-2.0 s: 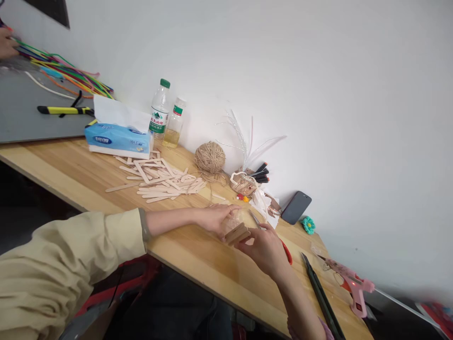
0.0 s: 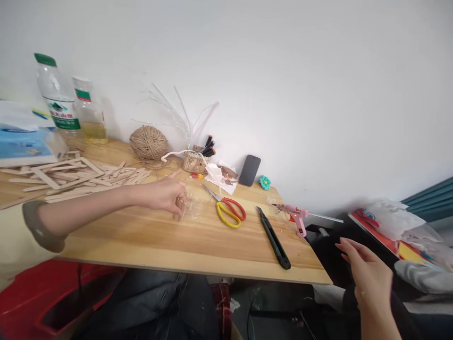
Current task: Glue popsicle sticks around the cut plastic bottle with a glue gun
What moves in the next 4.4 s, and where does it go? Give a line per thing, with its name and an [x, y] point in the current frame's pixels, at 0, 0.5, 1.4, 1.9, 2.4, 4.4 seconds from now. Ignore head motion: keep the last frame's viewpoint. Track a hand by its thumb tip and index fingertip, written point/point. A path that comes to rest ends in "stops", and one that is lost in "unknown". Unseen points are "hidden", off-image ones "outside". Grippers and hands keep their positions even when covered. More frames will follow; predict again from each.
pink hot glue gun: [294, 214] [299, 213] [252, 235] [292, 207] [298, 208] [296, 211]
popsicle-stick pen holder with markers and stems: [195, 162] [195, 162] [195, 162] [195, 162] [195, 161] [229, 114]
cream-white bendy cord: [185, 151] [185, 151] [185, 151] [185, 151] [189, 148] [233, 95]
left hand: [181, 215]/[178, 217] [182, 215]/[194, 189] [197, 205]/[194, 174] [184, 185]/[188, 164] [191, 159]/[192, 158] [223, 104]/[223, 99]
right hand: [338, 238]/[339, 238] [290, 218]/[297, 226] [238, 228]/[236, 232] [275, 207]/[279, 211] [289, 210]/[289, 214] [286, 210]/[288, 209]

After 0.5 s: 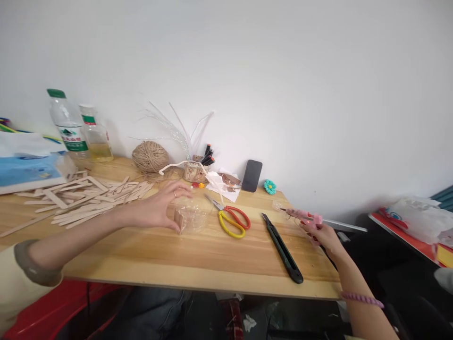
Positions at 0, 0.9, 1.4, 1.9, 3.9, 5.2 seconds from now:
pink hot glue gun: [306, 218] [250, 247] [297, 213] [305, 213] [300, 215] [311, 218]
popsicle-stick pen holder with markers and stems: [196, 172] [196, 172] [196, 172] [195, 170] [223, 122] [232, 118]
cream-white bendy cord: [186, 162] [186, 162] [186, 162] [188, 159] [224, 104] [232, 99]
left hand: [180, 228]/[192, 199] [196, 216]/[194, 184] [183, 196]/[187, 175] [191, 169]/[192, 169] [214, 115]/[214, 110] [225, 106]/[224, 101]
right hand: [299, 223]/[308, 232] [236, 240]/[236, 244] [279, 213]/[284, 217] [296, 215]/[298, 220] [293, 216]/[296, 214] [265, 134]/[240, 134]

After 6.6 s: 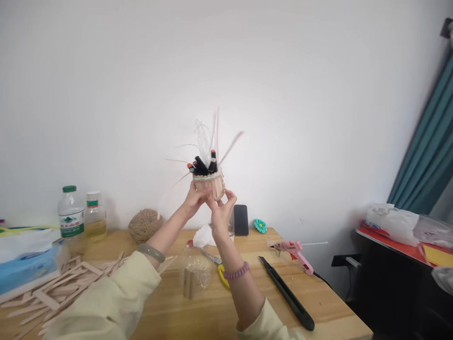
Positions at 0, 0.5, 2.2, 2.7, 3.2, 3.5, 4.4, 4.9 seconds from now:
popsicle-stick pen holder with markers and stems: [209, 185] [195, 180] [211, 190] [193, 205] [176, 212] [181, 217] [191, 228] [191, 228]
cream-white bendy cord: [207, 177] [188, 169] [214, 179] [200, 194] [184, 205] [188, 209] [192, 223] [192, 223]
left hand: [213, 189]/[209, 176] [183, 177]/[195, 173] [199, 202]/[188, 185] [185, 203]/[189, 186] [172, 210]/[172, 199] [179, 217]/[177, 203] [175, 220]/[174, 207] [170, 270]/[181, 258]

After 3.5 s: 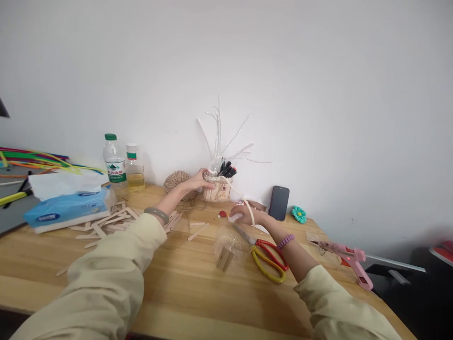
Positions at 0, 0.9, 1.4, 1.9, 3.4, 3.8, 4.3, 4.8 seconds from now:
cut clear plastic bottle with popsicle sticks: [229, 252] [229, 252] [229, 252] [228, 253] [267, 296] [264, 282] [265, 278] [253, 267]
pink hot glue gun: [349, 256] [349, 256] [349, 256] [349, 256] outside outside [340, 289] [350, 288]
popsicle-stick pen holder with markers and stems: [217, 189] [224, 201] stops
cream-white bendy cord: [226, 182] [228, 198] stops
left hand: [215, 188]/[212, 172] [210, 190]/[208, 176] [210, 246]/[221, 236] [224, 266]/[231, 259] [274, 316]/[269, 310] [270, 298]/[265, 290] [263, 289]/[262, 280] [242, 273]/[252, 260]
right hand: [237, 224]/[231, 213] [243, 220]/[238, 222] [338, 303]/[320, 289] [366, 284]/[374, 281] [448, 327]/[424, 307] outside [329, 298]/[314, 284] [338, 295]/[321, 289]

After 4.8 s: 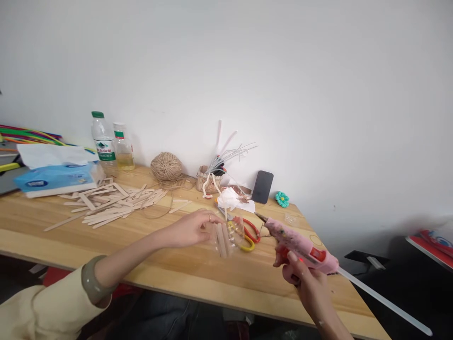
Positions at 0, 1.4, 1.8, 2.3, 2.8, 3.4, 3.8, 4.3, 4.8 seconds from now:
cut clear plastic bottle with popsicle sticks: [226, 236] [215, 231] [215, 231] [215, 231] [215, 231] [212, 237] [222, 233] [225, 244] [225, 246]
pink hot glue gun: [300, 247] [294, 230] [293, 229] [291, 230] [297, 240] [294, 242] [285, 255] [279, 259] [277, 260]
cream-white bendy cord: [212, 177] [209, 150] [215, 149] [211, 151] stops
left hand: [210, 236]/[222, 227] [212, 152]/[211, 154] [218, 157]/[218, 154] [211, 160]/[212, 158] [191, 176]/[197, 179] [205, 255]/[213, 238] [219, 233]/[212, 231] [226, 243]/[220, 239] [225, 245]/[219, 240]
right hand: [286, 250]/[277, 249] [282, 231]/[279, 236] [281, 230]/[277, 235] [280, 231]/[276, 237] [286, 239]/[279, 238] [283, 244]/[275, 244] [270, 256]/[271, 266] [265, 263]/[257, 249] [264, 262]/[256, 249]

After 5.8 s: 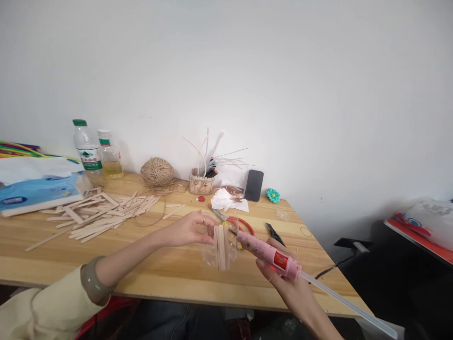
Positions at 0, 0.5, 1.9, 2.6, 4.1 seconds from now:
cut clear plastic bottle with popsicle sticks: [219, 246] [220, 241] [215, 222] [210, 219] [217, 223]
pink hot glue gun: [268, 256] [267, 262] [266, 273] [303, 244] [269, 278]
left hand: [218, 244]/[213, 241] [214, 239]/[211, 238] [202, 223]/[203, 218] [197, 220]/[200, 216] [204, 221]/[205, 218]
right hand: [257, 258]/[246, 246] [254, 261]/[246, 258] [252, 270]/[236, 253] [287, 241]/[276, 232] [259, 279]/[243, 258]

